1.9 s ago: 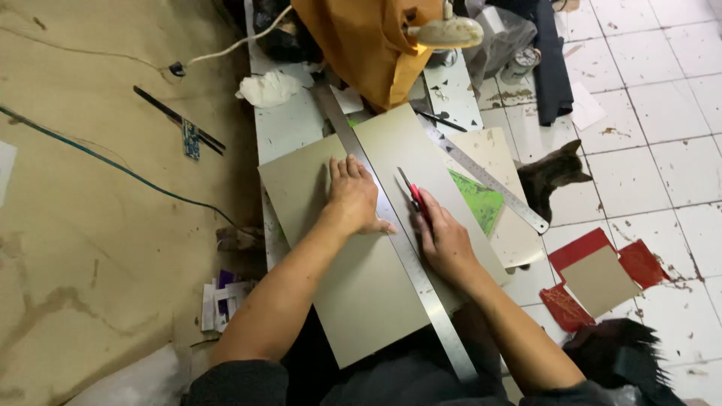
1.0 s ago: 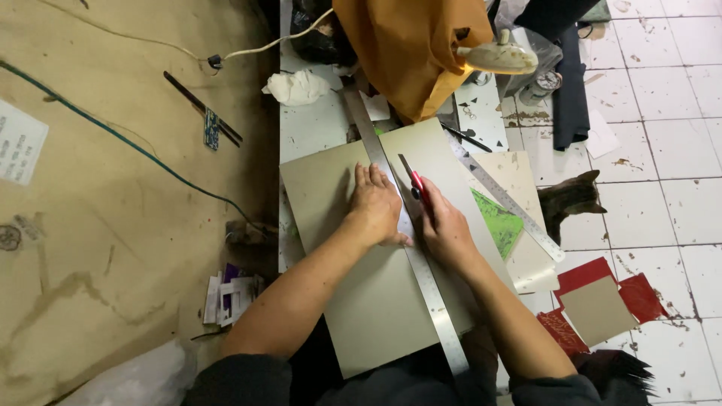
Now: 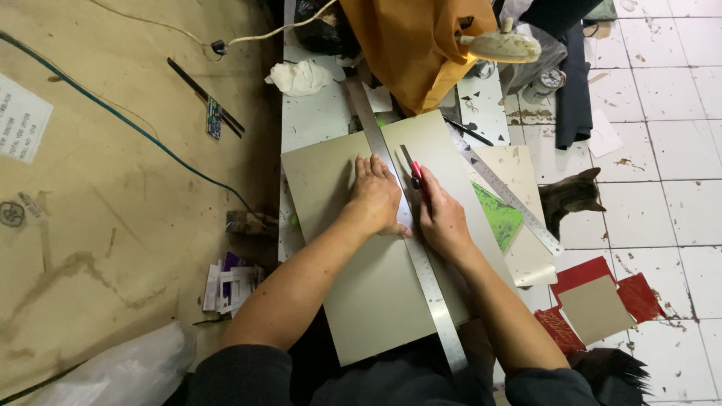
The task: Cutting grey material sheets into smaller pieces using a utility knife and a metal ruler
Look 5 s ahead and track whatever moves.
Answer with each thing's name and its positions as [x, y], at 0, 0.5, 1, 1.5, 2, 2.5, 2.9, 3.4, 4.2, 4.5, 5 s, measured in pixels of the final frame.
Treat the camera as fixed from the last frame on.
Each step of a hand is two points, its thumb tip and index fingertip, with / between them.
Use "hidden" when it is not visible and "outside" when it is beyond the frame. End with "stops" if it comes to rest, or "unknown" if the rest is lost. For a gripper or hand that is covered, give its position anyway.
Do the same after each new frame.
red utility knife: [416, 173] [416, 172] [406, 157] [390, 138] [390, 133] [406, 157] [403, 156] [408, 160] [407, 156] [407, 161] [401, 152]
stack of narrow grey strips: [451, 205] [450, 206] [448, 207] [448, 204] [448, 204] [454, 212] [457, 215] [463, 216] [468, 217] [462, 214] [462, 214]
right hand: [420, 199]/[420, 165] [420, 200]/[420, 165] [413, 180]/[409, 149] [397, 158]/[388, 133] [398, 154]/[387, 128] [410, 195]/[409, 153] [411, 195]/[408, 152] [409, 196]/[412, 155] [410, 200]/[412, 151] [416, 190]/[414, 154] [409, 176]/[402, 146]

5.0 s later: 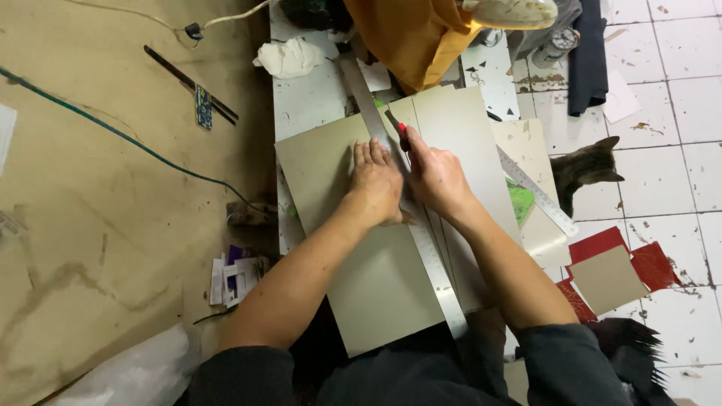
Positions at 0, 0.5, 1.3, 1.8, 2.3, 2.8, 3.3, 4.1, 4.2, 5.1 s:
red utility knife: [403, 133] [387, 119] [462, 288] [482, 347] [451, 199] [386, 116] [434, 231] [479, 334] [479, 334] [528, 321]
right hand: [412, 158]/[404, 126] [396, 143]/[385, 117] [487, 337]/[465, 283] [505, 405]/[489, 343] [464, 229]/[452, 192] [396, 139]/[385, 116] [459, 271]/[436, 223] [511, 399]/[485, 330] [505, 401]/[486, 330] [524, 350]/[517, 299]

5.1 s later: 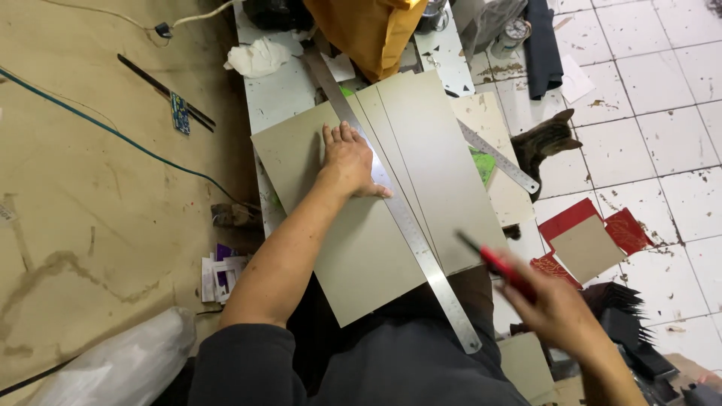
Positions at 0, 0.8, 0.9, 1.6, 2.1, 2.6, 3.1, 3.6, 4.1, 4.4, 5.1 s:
red utility knife: [500, 266] [490, 153] [496, 152] [420, 190] [383, 204] [390, 194] [479, 165] [695, 327] outside outside [688, 340]
stack of narrow grey strips: [439, 169] [445, 174] [451, 170] [433, 183] [409, 191] [413, 196] [478, 189] [598, 292] outside outside [595, 312]
left hand: [391, 198]/[355, 129] [393, 197]/[354, 130] [393, 196]/[354, 129] [388, 186]/[366, 136] [383, 166]/[382, 170] [390, 189]/[385, 167] [410, 166]/[384, 133] [408, 170]/[385, 133] [413, 172]/[397, 140] [408, 168]/[385, 133] [371, 163]/[368, 131]
right hand: [500, 293]/[488, 248] [468, 181]/[480, 169] [476, 184]/[488, 170] [439, 214]/[442, 198] [410, 197]/[394, 181] [398, 226]/[414, 202] [494, 197]/[485, 154] [639, 324]/[658, 314] outside outside [639, 337]/[642, 334]

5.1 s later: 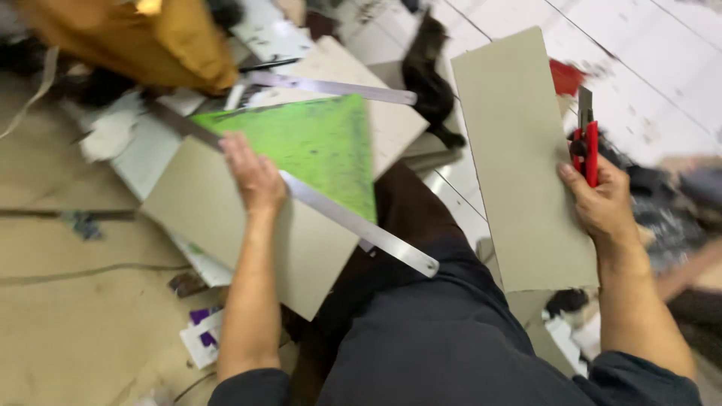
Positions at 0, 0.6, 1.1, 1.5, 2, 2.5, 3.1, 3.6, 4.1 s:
red utility knife: [588, 143] [362, 60] [352, 81] [279, 165] [292, 127] [292, 117] stops
long steel ruler: [293, 187] [293, 187] [293, 187] [293, 187] [279, 185] [286, 188] [265, 180] [277, 173] [288, 159]
large grey sheet: [250, 226] [248, 223] [248, 221] [255, 221] [232, 221] [165, 251] [305, 155] [352, 136] [551, 147]
stack of narrow grey strips: [523, 167] [354, 115] [347, 119] [302, 126] [342, 107] stops
left hand: [262, 159]/[238, 134] [212, 227]/[167, 227] [223, 233]/[212, 245] [227, 241]/[228, 249] [201, 237]/[203, 249] [121, 287]/[122, 302] [225, 167]/[229, 158] [255, 144]/[220, 131] [263, 137]/[226, 123]
right hand: [564, 165]/[567, 161] [357, 85]/[363, 84] [360, 95]/[347, 82] [295, 143]/[264, 140] [314, 142]/[297, 116] [269, 173]/[257, 156] [352, 139]/[344, 124] [402, 130]/[401, 120] [608, 181]/[607, 158]

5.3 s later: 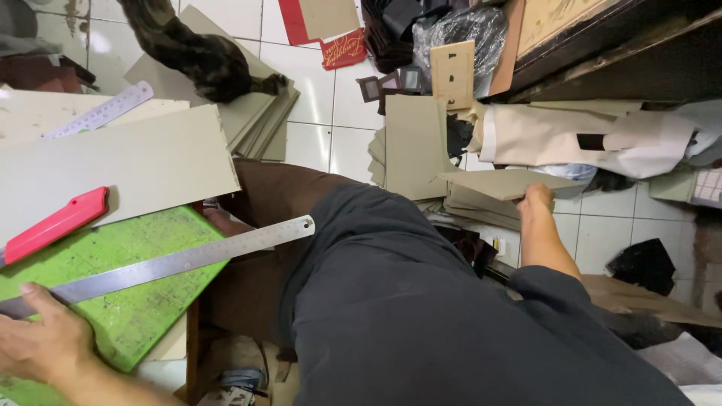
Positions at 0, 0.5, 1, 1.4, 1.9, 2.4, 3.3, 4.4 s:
large grey sheet: [510, 182] [533, 186] [499, 186] [449, 150] [396, 185] hidden hidden hidden
right hand: [531, 188]/[536, 181] [538, 207]/[549, 207] [515, 183]/[521, 180] [475, 154]/[475, 152] [280, 124]/[270, 109] [81, 248]/[31, 225] [90, 237]/[50, 228] [91, 237]/[48, 228]

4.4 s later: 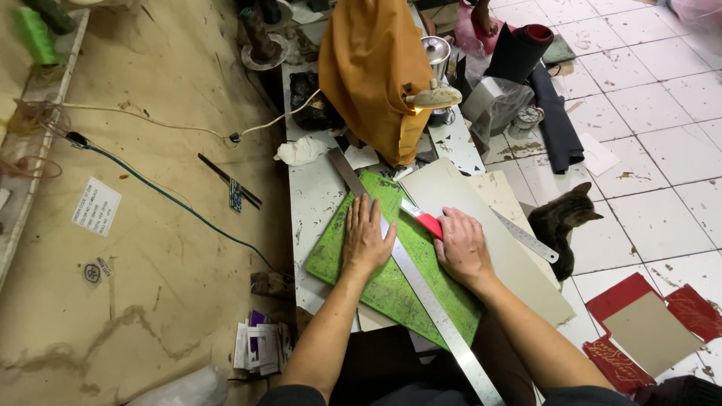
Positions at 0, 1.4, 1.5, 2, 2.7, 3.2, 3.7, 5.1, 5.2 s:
red utility knife: [428, 221] [427, 221] [427, 222] [426, 221] [470, 203] [476, 222] [489, 248] [516, 267] [516, 267]
left hand: [394, 226]/[376, 202] [393, 227]/[376, 203] [393, 226]/[376, 203] [396, 225]/[376, 201] [396, 226]/[377, 203] [396, 227]/[377, 202] [398, 228]/[381, 203] [544, 302]/[551, 268] [539, 297]/[541, 264]
right hand: [436, 242]/[439, 221] [435, 242]/[439, 221] [436, 242]/[439, 222] [436, 240]/[439, 221] [473, 226]/[474, 209] [473, 238]/[485, 224] [485, 265]/[498, 248] outside outside

